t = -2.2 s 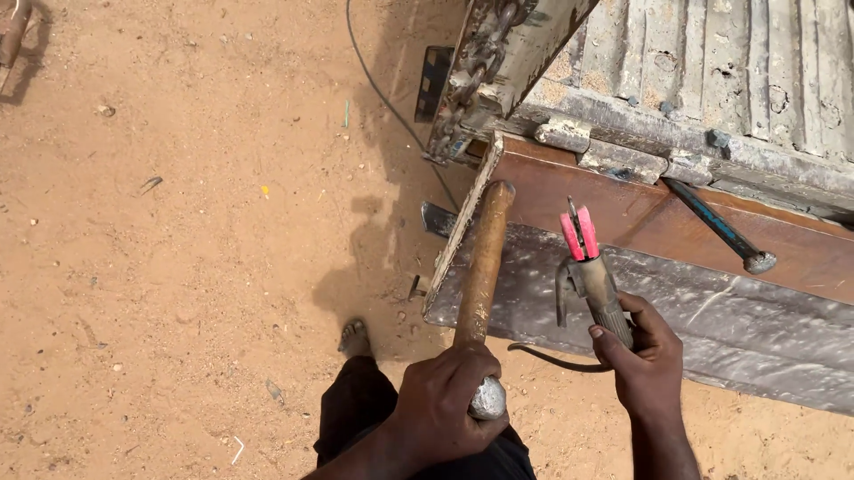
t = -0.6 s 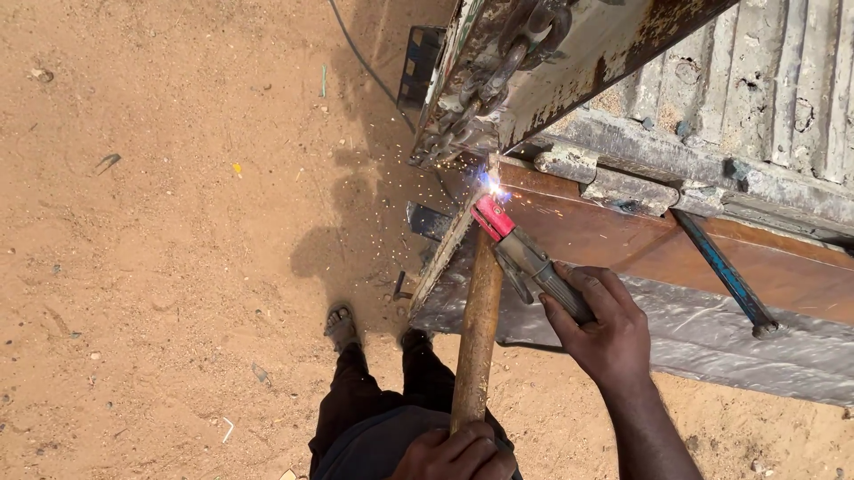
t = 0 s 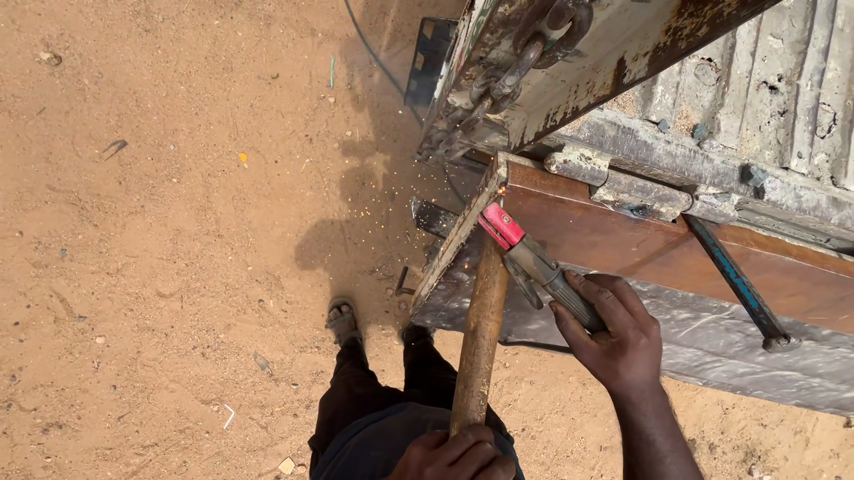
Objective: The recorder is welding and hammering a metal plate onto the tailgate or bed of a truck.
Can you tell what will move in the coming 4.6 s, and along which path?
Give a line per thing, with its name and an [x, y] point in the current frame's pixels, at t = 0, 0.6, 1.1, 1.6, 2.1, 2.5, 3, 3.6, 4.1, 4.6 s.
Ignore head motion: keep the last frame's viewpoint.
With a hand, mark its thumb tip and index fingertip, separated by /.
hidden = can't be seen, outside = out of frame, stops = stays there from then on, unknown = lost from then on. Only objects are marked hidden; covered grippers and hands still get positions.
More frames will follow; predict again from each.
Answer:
wooden-handled hammer: [476, 360] [477, 358] [476, 362] [476, 363] [476, 362] [483, 362] [488, 331] [486, 348] [479, 337] [475, 337]
red-tipped welding electrode holder: [538, 264] [535, 254] [532, 262] [535, 256] [554, 293] [584, 350] [479, 314] [458, 336] [469, 309] [481, 264]
left hand: [505, 466]/[499, 460] [505, 466]/[498, 463] [503, 469]/[500, 465] [503, 469]/[500, 465] [501, 474]/[498, 470] [507, 479]/[500, 470] [531, 454]/[522, 434] [531, 444]/[527, 430] [533, 454]/[514, 438] [524, 467]/[509, 437]
right hand: [554, 305]/[571, 272] [552, 297]/[570, 264] [551, 304]/[568, 271] [553, 299]/[571, 266] [567, 330]/[594, 305] [576, 384]/[593, 355] [511, 347]/[509, 321] [474, 368]/[475, 339] [483, 335]/[487, 304] [497, 291]/[501, 278]

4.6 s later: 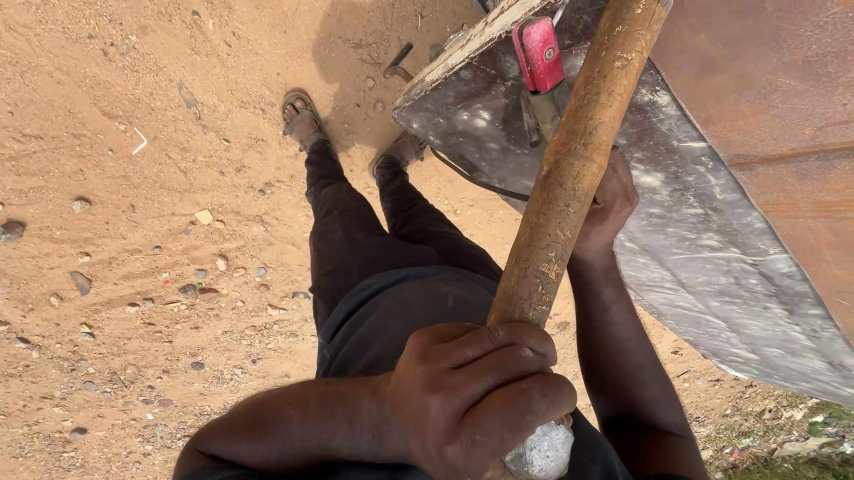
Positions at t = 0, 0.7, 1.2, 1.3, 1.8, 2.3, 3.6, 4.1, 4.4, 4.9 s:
red-tipped welding electrode holder: [550, 113] [531, 72] [521, 102] [522, 98] [520, 99] [519, 100] [520, 106] [520, 104] stops
left hand: [572, 444]/[559, 386] [577, 443]/[554, 386] [573, 407]/[551, 383] [579, 403]/[551, 380] [575, 403]/[555, 382] [585, 409]/[555, 387] [574, 403]/[553, 388] stops
right hand: [553, 163]/[565, 147] [497, 144]/[501, 150] [488, 163]/[481, 186] [488, 163]/[483, 188] [491, 162]/[489, 175] [489, 163]/[484, 181] [489, 164]/[481, 189] [486, 164]/[497, 168] [486, 162]/[480, 181] [488, 160]/[479, 180]

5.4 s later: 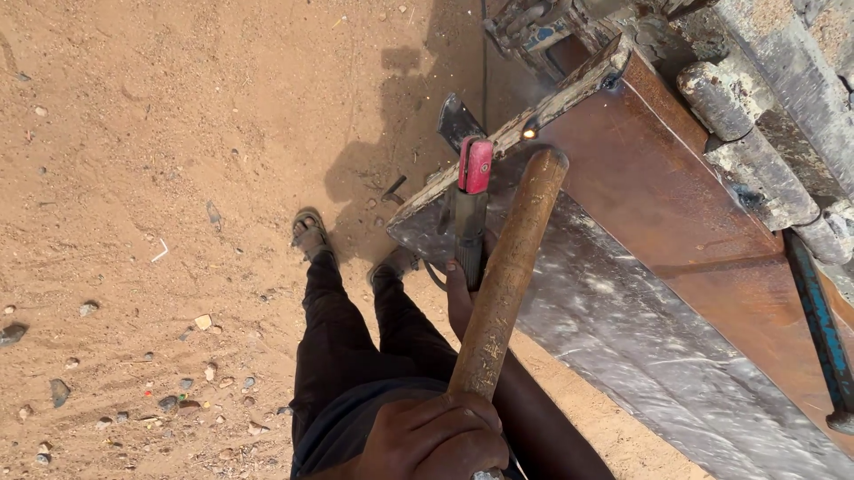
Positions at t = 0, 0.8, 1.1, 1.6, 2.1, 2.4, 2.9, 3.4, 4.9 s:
wooden-handled hammer: [496, 307] [487, 343] [484, 374] [547, 443] outside outside outside outside outside
red-tipped welding electrode holder: [468, 217] [442, 279] [465, 313] [457, 315] [568, 388] [671, 479] outside outside outside
blue steel chisel: [818, 324] [818, 324] [818, 324] [818, 324] [818, 324] [818, 324] [818, 324] [818, 324] outside
left hand: [509, 463]/[492, 449] outside/[484, 474] [454, 473]/[448, 452] [448, 478]/[450, 466] outside outside [594, 431]/[667, 435] outside outside
right hand: [451, 259]/[476, 235] [453, 321]/[459, 301] [456, 333]/[474, 307] [458, 348]/[476, 319] [550, 418]/[559, 395] outside/[637, 459] outside/[661, 471] outside/[673, 476] outside

